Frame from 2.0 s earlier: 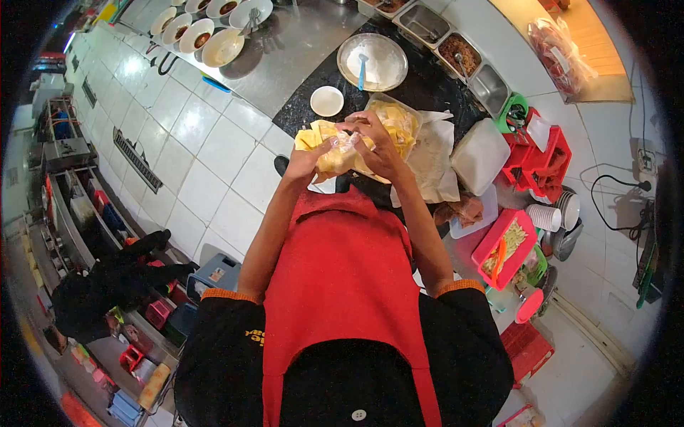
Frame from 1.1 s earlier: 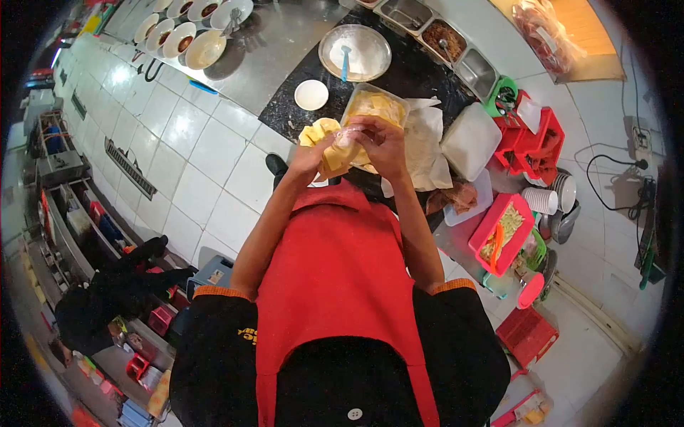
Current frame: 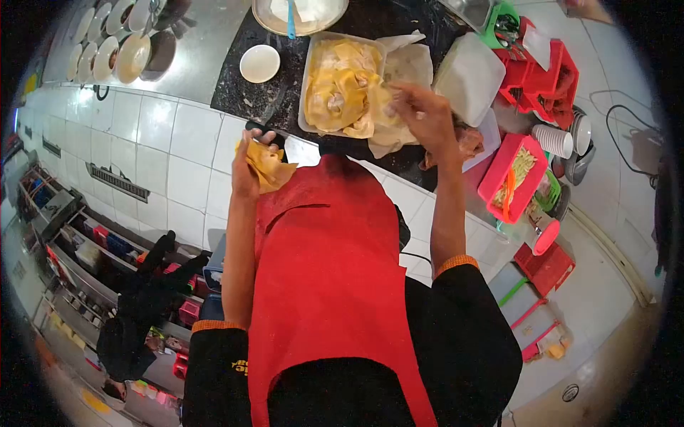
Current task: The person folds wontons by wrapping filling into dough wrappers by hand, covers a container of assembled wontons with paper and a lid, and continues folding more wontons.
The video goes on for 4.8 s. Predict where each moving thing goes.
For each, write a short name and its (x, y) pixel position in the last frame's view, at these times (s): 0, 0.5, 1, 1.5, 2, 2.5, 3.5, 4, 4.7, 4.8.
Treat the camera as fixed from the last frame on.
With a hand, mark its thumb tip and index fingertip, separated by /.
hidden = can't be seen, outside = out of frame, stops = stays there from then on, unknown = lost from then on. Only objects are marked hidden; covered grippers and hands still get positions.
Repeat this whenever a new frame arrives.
stack of yellow wonton wrappers: (268, 164) (359, 124) (327, 102) (314, 96) (291, 113) (271, 146) (235, 180) (252, 164) (246, 168) (243, 167)
blue plastic spoon: (291, 17) (291, 17) (291, 17) (291, 17) (291, 17) (291, 17) outside (363, 120) (364, 31) (337, 7)
yellow folded wonton: (383, 107) (419, 112) (356, 121) (344, 110) (341, 113) (324, 109) hidden hidden hidden hidden
left hand: (243, 132)/(256, 130) (372, 133)/(364, 118) (347, 99)/(343, 98) (337, 87)/(333, 87) (308, 88)/(308, 90) (249, 110)/(263, 105) (202, 166)/(210, 141) (220, 144)/(235, 116) (217, 154)/(235, 120) (213, 154)/(229, 118)
right hand: (393, 102)/(390, 82) (433, 111)/(433, 90) (378, 125)/(371, 109) (358, 106)/(360, 94) (351, 118)/(358, 102) (335, 108)/(328, 93) (303, 4)/(302, 1) (374, 128)/(370, 123) (374, 36)/(368, 28) (347, 15)/(345, 3)

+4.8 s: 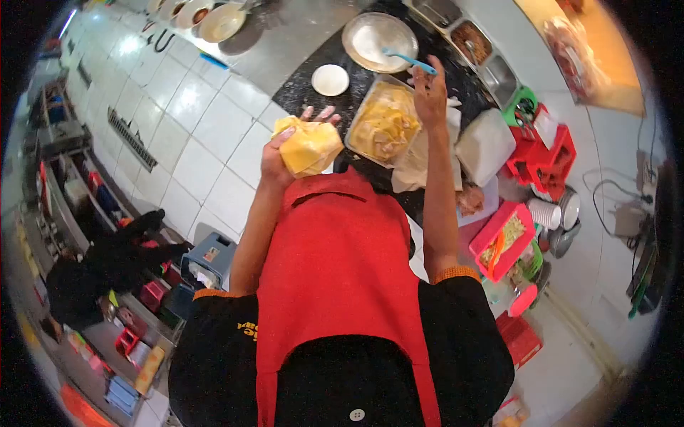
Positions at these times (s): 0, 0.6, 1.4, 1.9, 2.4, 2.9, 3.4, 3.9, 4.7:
stack of yellow wonton wrappers: (309, 146) (287, 137) (274, 123) (299, 121) (342, 132) (331, 137) (314, 145) (313, 137) (313, 136)
blue plastic spoon: (407, 60) (395, 53) stops
yellow folded wonton: hidden hidden hidden hidden (365, 135) (384, 118) (383, 99) hidden hidden
left hand: (291, 125)/(314, 104) (282, 123)/(288, 99) (280, 109)/(275, 106) (314, 112)/(312, 110) (339, 112)/(345, 106) (343, 111)/(343, 111) (301, 112)/(319, 104) (304, 109)/(322, 95) (327, 127)/(325, 121)
right hand: (421, 68)/(421, 59) (302, 120)/(301, 110) (321, 92)/(323, 77) (329, 114)/(318, 96) (363, 111)/(368, 98) (393, 110)/(393, 101) (394, 87)/(398, 75) (330, 129)/(332, 115) (333, 130)/(326, 109)

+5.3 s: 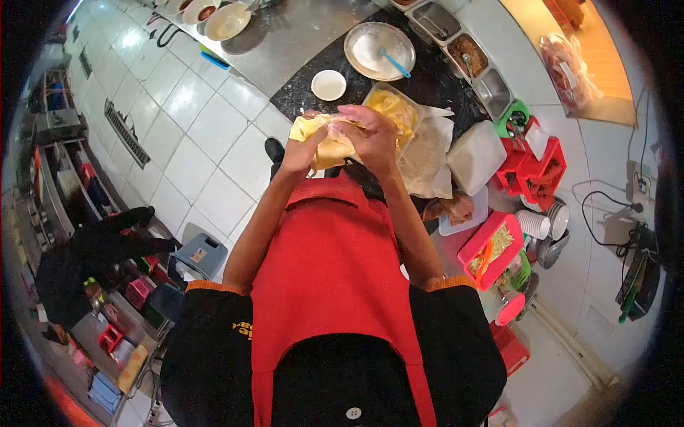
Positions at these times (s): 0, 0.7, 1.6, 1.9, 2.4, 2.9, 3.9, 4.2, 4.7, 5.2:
stack of yellow wonton wrappers: (320, 141) (302, 148) (306, 137) (306, 136) (305, 133) (310, 130) (308, 147) (318, 140) (306, 134) (292, 131)
yellow folded wonton: (342, 144) (378, 118) hidden hidden hidden hidden hidden hidden hidden hidden
yellow folded wonton: hidden hidden hidden hidden hidden (335, 138) (392, 130) (384, 117) hidden hidden
left hand: (322, 122)/(322, 114) (289, 116)/(304, 110) (293, 112)/(317, 103) (285, 111)/(313, 105) (316, 122)/(316, 115) (316, 116)/(315, 112) (298, 116)/(313, 113) (305, 111)/(327, 102) (292, 109)/(312, 97) (279, 113)/(294, 104)
right hand: (340, 123)/(343, 105) (385, 109)/(390, 99) (318, 132)/(315, 113) (320, 132)/(315, 114) (328, 129)/(321, 115) (335, 130)/(333, 113) (399, 122)/(404, 112) (381, 111)/(390, 102) (319, 128)/(319, 113) (302, 119)/(303, 107)

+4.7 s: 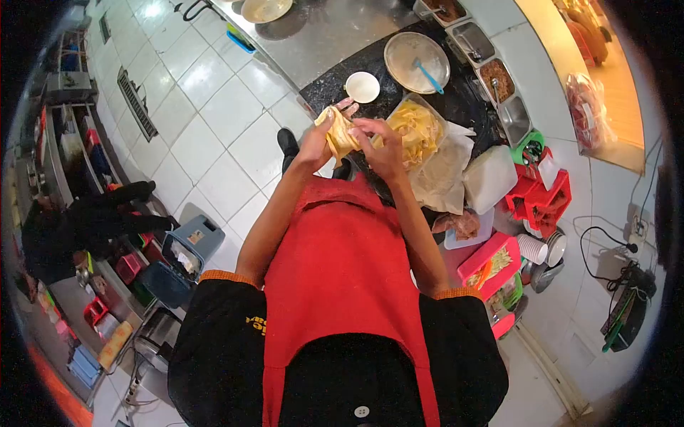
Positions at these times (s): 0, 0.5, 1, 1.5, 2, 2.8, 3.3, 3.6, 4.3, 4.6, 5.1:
stack of yellow wonton wrappers: (340, 133) (326, 128) (324, 122) (325, 119) (337, 126) (364, 139) (350, 153) (346, 149) (362, 136) (355, 136) (351, 135)
yellow folded wonton: hidden hidden hidden hidden hidden (390, 150) (415, 140) (396, 146) hidden hidden hidden
left hand: (329, 106)/(350, 98) (314, 107)/(330, 101) (337, 115)/(336, 110) (331, 110)/(332, 108) (347, 120)/(349, 115) (368, 122)/(372, 117) (364, 132)/(364, 130) (341, 116)/(353, 113) (346, 102)/(364, 97) (333, 102)/(357, 97) (362, 127)/(361, 118)
right hand: (354, 130)/(357, 116) (339, 118)/(342, 107) (341, 115)/(334, 99) (362, 103)/(368, 93) (354, 125)/(348, 105) (390, 127)/(394, 115) (429, 140)/(431, 131) (406, 144)/(407, 131) (381, 133)/(385, 121) (374, 136)/(378, 121) (377, 136)/(381, 116)

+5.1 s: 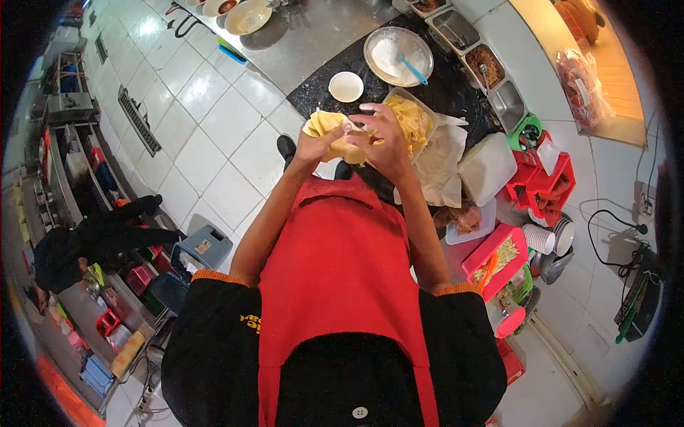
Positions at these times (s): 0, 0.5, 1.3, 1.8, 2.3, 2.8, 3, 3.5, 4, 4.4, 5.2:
stack of yellow wonton wrappers: (331, 135) (336, 136) (341, 142) (299, 139) (315, 140) (327, 137) (321, 132) (294, 129) (311, 127) (333, 126) hidden
yellow folded wonton: hidden hidden (367, 152) (399, 143) (375, 142) hidden hidden hidden hidden hidden hidden
left hand: (343, 125)/(342, 117) (350, 128)/(349, 121) (352, 133)/(354, 128) (295, 114)/(303, 110) (311, 113)/(321, 110) (335, 119)/(348, 108) (332, 128)/(331, 118) (297, 122)/(296, 117) (322, 126)/(321, 121) (332, 112)/(340, 114) (368, 138)/(366, 126)
right hand: (354, 132)/(356, 112) (356, 134)/(352, 112) (365, 130)/(366, 114) (411, 133)/(412, 130) (384, 141)/(388, 133) (341, 140)/(348, 124) (340, 129)/(345, 115) (344, 105)/(350, 91) (327, 126)/(324, 106) (360, 126)/(362, 113) (415, 138)/(418, 131)

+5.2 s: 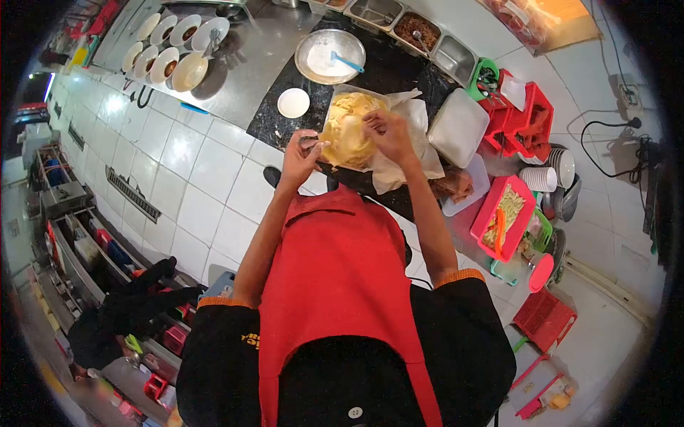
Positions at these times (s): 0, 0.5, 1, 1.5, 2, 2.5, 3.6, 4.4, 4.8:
blue plastic spoon: (346, 61) (346, 61) (346, 61) (346, 61) (346, 61) (346, 61) (346, 63) (376, 99) (350, 141)
yellow folded wonton: (352, 135) (361, 113) (367, 108) (364, 111) (363, 110) (364, 107) hidden hidden hidden
left hand: (321, 142)/(316, 132) (353, 106)/(351, 96) (364, 100)/(363, 87) (354, 98)/(359, 96) (356, 97)/(349, 91) (347, 96)/(347, 83) (342, 150)/(338, 135) (300, 164)/(293, 146) (304, 157)/(294, 137)
right hand: (365, 125)/(366, 118) (367, 99)/(364, 90) (378, 96)/(374, 86) (371, 115)/(375, 99) (376, 100)/(377, 95) (380, 96)/(382, 91) (349, 71)/(353, 67) (390, 97)/(391, 96) (355, 137)/(357, 133)

